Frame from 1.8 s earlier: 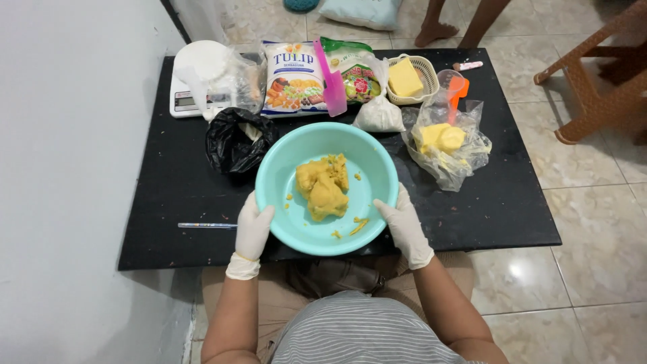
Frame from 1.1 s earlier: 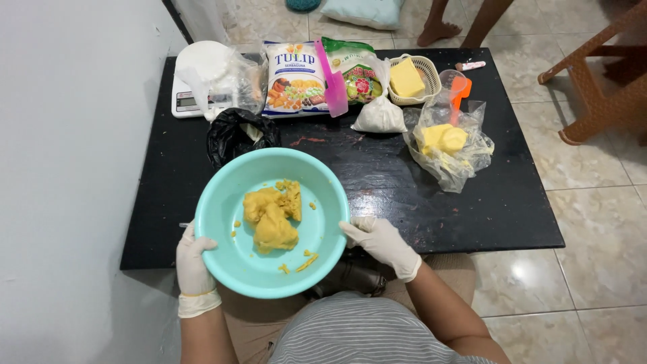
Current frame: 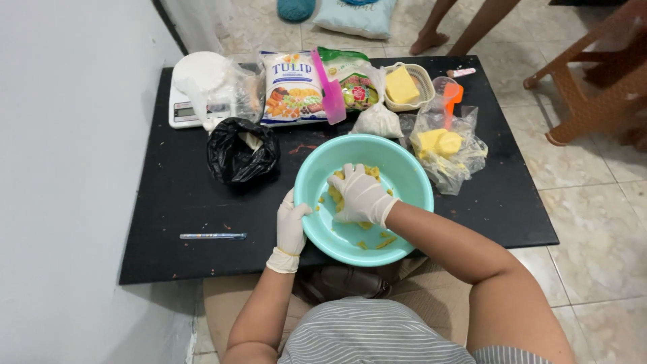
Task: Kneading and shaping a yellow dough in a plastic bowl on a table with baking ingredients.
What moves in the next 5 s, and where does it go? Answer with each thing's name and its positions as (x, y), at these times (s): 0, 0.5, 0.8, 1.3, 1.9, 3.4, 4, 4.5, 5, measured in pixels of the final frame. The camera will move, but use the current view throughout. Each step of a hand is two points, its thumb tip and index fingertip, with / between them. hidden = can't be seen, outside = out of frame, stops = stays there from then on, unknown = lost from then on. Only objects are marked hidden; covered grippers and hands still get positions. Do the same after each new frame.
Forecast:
lump of yellow dough: (352, 190) (360, 195) (360, 195) (360, 195) (360, 195) (347, 188) (345, 190) (357, 203) (364, 184)
left hand: (313, 210)/(308, 181) (318, 201)/(310, 180) (393, 221)/(383, 204) (410, 240)/(411, 236) (407, 233)/(404, 233) (345, 218)/(339, 168) (339, 205)/(331, 183) (354, 206)/(355, 170) (346, 188)/(339, 174)
right hand: (339, 221)/(336, 187) (375, 142)/(374, 119) (416, 127)/(410, 108) (428, 117)/(441, 103) (434, 122)/(446, 99) (338, 220)/(341, 173) (346, 211)/(341, 189) (340, 189)/(341, 180) (307, 213)/(318, 203)

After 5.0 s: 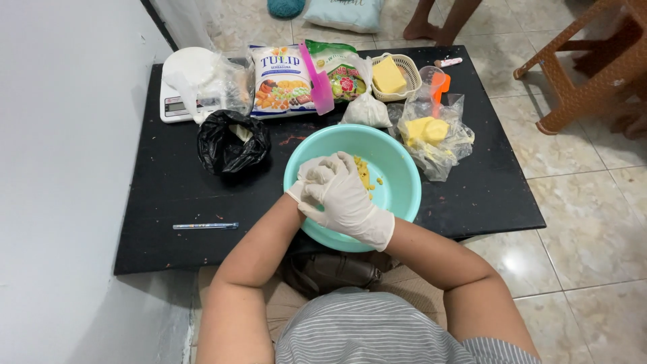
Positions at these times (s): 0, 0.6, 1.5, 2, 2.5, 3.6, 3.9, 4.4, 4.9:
lump of yellow dough: (358, 177) (352, 180) (342, 185) (343, 183) (349, 196) stops
left hand: (340, 181)/(333, 168) (336, 169)/(331, 166) (343, 214)/(335, 173) (338, 203)/(336, 171) (330, 184)/(331, 180) (336, 191)/(333, 185) (337, 188)/(334, 182) (343, 191)/(342, 183) (344, 192)/(343, 185)
right hand: (300, 205)/(311, 195) (316, 195)/(319, 194) (340, 210)/(334, 168) (339, 201)/(334, 169) (442, 154)/(447, 147) (479, 113)/(479, 114) (477, 116)/(480, 118) (499, 118)/(494, 124) (478, 122)/(479, 118)

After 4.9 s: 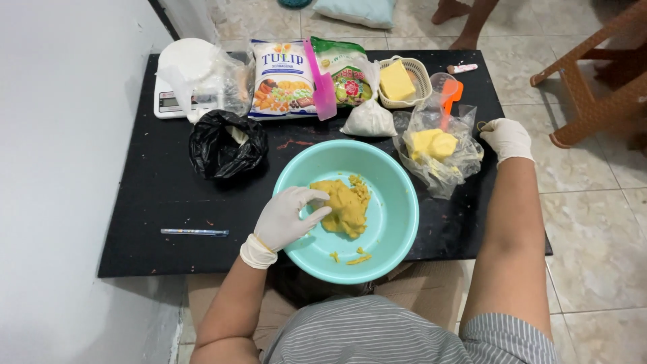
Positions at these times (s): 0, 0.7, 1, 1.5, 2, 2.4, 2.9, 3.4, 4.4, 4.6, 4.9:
thin yellow rubber band: (483, 126) (478, 130) (440, 165) (339, 213) (328, 230) (349, 230) (356, 245) (373, 239) (374, 204) (375, 208) (382, 206)
left hand: (328, 210)/(328, 201) (327, 207)/(327, 199) (334, 208)/(337, 185) (327, 213)/(334, 213) (322, 212)/(326, 216) (338, 202)/(339, 205) (353, 238)/(351, 236) (360, 259)/(350, 248) (380, 269)/(378, 265) (368, 245)/(363, 240) (363, 232)/(364, 224)
right hand: (482, 135)/(483, 130) (485, 132)/(486, 133) (438, 159)/(441, 160) (342, 220)/(348, 220) (325, 238)/(322, 246) (345, 294)/(313, 266) (359, 236)/(389, 163) (357, 174)/(394, 145) (334, 138)/(345, 109) (343, 135)/(355, 105) (420, 136)/(409, 116)

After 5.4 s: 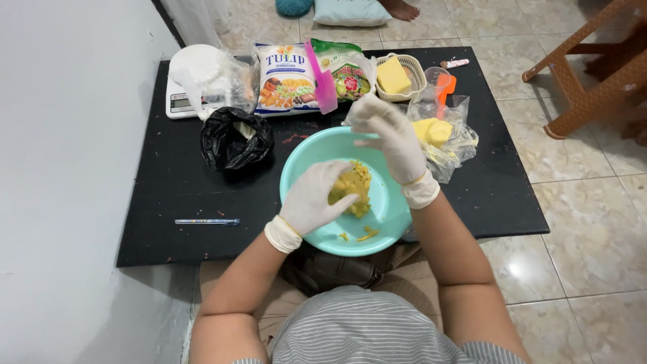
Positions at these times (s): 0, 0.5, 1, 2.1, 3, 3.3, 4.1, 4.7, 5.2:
lump of yellow dough: (350, 188) (332, 176) (327, 172) (334, 179) (325, 177) (330, 176) (328, 179) (332, 181) (331, 175)
left hand: (355, 200)/(352, 169) (338, 207)/(332, 169) (333, 191)/(324, 179) (337, 209)/(340, 179) (336, 206)/(333, 181) (348, 194)/(320, 162) (327, 214)/(333, 172) (340, 212)/(335, 138) (340, 213)/(334, 150)
right hand: (371, 124)/(371, 98) (346, 213)/(342, 167) (338, 198)/(337, 175) (348, 217)/(332, 168) (346, 195)/(345, 175) (343, 183)/(359, 157) (333, 218)/(343, 178) (330, 200)/(340, 176) (331, 211)/(332, 151)

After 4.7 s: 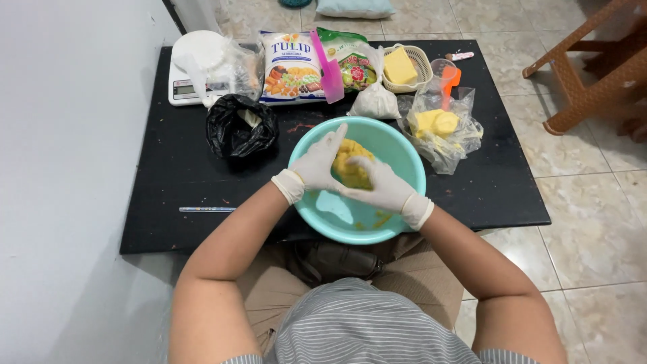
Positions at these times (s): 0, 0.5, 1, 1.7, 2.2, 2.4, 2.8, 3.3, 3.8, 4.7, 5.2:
lump of yellow dough: (353, 165) (350, 172) (346, 168) (350, 187) (355, 194) (354, 193) (360, 183) (346, 158) (336, 155) (316, 189) (351, 219)
left hand: (349, 202)/(344, 127) (347, 203)/(341, 141) (340, 197)/(338, 154) (348, 200)/(350, 151) (349, 221)/(352, 185) (349, 213)/(349, 182) (351, 171)/(345, 137) (307, 151)/(306, 138) (303, 148)/(300, 135) (322, 143)/(323, 123) (323, 144)/(328, 123)
right hand: (339, 189)/(348, 166) (340, 200)/(340, 141) (341, 189)/(337, 156) (363, 204)/(349, 175) (358, 220)/(350, 182) (356, 217)/(347, 181) (339, 188)/(338, 174) (344, 182)/(352, 141) (323, 166)/(339, 140) (303, 195)/(314, 172) (364, 228)/(336, 202)

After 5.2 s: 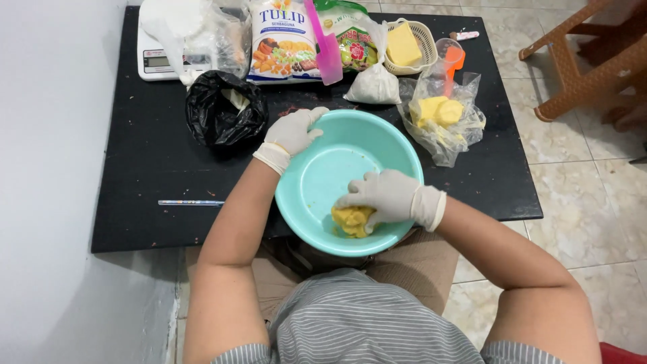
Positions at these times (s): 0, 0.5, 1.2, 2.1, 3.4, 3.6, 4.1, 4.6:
lump of yellow dough: (353, 217) (336, 216) (335, 185) (328, 178) (333, 178) (340, 162) (327, 186) (312, 191)
left hand: (321, 132)/(327, 108) (325, 135)/(331, 113) (318, 135)/(321, 111) (313, 135)/(314, 111) (316, 137)/(316, 112) (316, 135)/(315, 114) (317, 133)/(317, 113) (317, 136)/(321, 112)
right hand: (367, 227)/(338, 199) (337, 230)/(334, 195) (328, 210)/(328, 166) (311, 165)/(334, 162) (306, 164)/(328, 165) (318, 141)/(336, 146) (323, 201)/(325, 138) (308, 217)/(309, 173)

